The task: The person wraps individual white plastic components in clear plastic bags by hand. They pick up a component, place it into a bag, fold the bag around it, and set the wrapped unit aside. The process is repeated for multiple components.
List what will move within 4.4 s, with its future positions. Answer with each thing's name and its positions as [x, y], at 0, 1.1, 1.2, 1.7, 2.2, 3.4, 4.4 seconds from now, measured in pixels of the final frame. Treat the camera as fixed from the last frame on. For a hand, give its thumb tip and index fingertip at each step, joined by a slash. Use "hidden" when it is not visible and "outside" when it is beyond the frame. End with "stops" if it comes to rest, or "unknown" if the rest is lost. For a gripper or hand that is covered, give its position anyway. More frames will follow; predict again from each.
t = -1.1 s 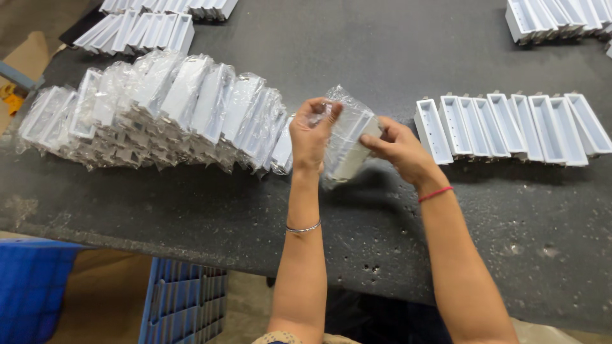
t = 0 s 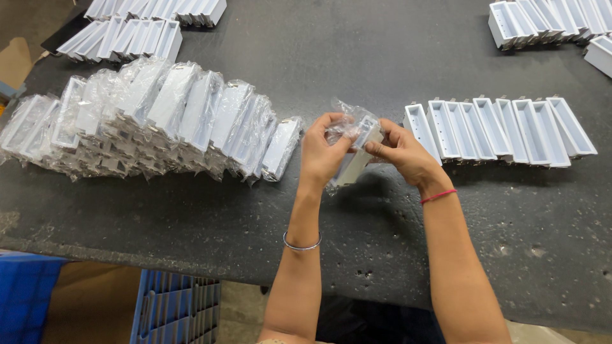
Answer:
white plastic component: [353, 153] [350, 153] [348, 152] [356, 149] [359, 149] [377, 145] [379, 146]
clear plastic bag: [351, 143] [351, 145] [351, 145] [367, 138] [366, 140] [381, 138] [382, 142]
left hand: [353, 133]/[350, 121] [362, 135]/[352, 119] [357, 134]/[344, 118] [366, 139]/[354, 126] [367, 140]/[358, 128] [374, 141]/[386, 121] [379, 145]/[386, 126]
right hand: [365, 145]/[360, 132] [365, 148]/[363, 117] [372, 144]/[374, 108] [412, 120]/[407, 117] [386, 131]/[375, 120] [396, 121]/[389, 124] [394, 128]/[393, 121]

